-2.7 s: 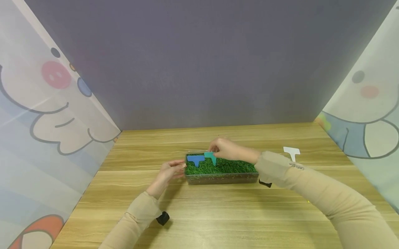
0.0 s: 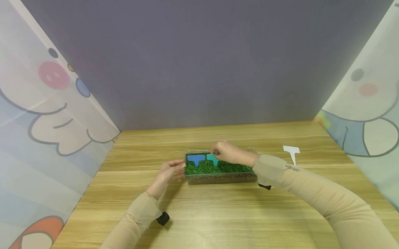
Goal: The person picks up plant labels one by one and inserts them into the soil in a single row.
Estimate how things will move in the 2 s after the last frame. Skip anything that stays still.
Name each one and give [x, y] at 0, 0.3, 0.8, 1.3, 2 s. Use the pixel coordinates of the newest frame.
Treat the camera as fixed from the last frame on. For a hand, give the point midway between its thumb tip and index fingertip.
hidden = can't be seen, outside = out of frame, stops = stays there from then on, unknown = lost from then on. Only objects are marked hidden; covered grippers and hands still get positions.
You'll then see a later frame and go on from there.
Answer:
right hand: [213, 159] [214, 160] [220, 155] [232, 152] [253, 143]

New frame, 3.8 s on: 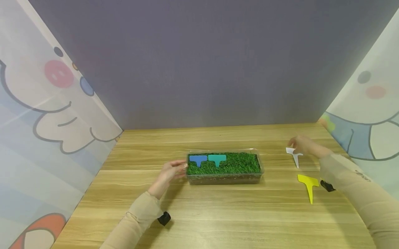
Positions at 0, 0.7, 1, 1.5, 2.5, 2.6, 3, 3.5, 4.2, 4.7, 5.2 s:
white plant label: [295, 154] [294, 153] [294, 153] [294, 153] [295, 153] [295, 155] [296, 155] [297, 154] [298, 154] [292, 151] [287, 147]
right hand: [296, 151] [297, 154] [297, 155] [298, 156] [296, 154] [296, 154] [299, 156] [299, 154] [302, 151] [297, 149] [291, 144]

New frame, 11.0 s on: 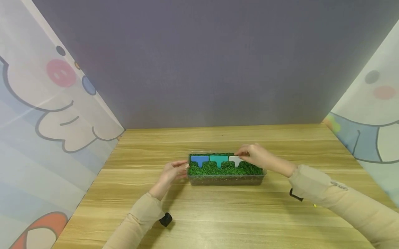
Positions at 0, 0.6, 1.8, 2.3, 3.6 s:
right hand: [239, 159] [252, 156] [290, 165] [302, 174] [315, 189]

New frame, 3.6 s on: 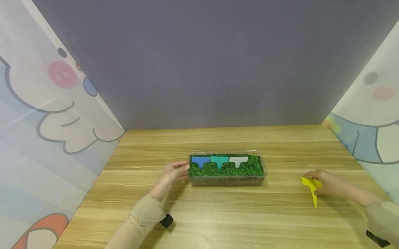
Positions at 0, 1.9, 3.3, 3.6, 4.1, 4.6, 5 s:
yellow plant label: [312, 186] hidden [294, 158] [291, 155] [284, 151] [275, 148] [268, 148]

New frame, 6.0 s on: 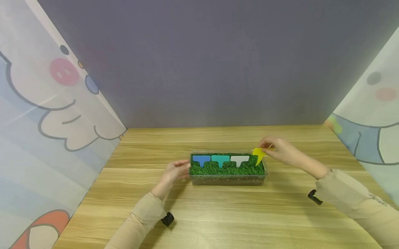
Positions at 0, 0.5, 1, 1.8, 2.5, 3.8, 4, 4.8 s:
yellow plant label: [260, 154] [259, 155] [258, 156] [257, 156] [257, 157] stops
right hand: [263, 151] [261, 153] [260, 155] [259, 155] [259, 156] [259, 159] stops

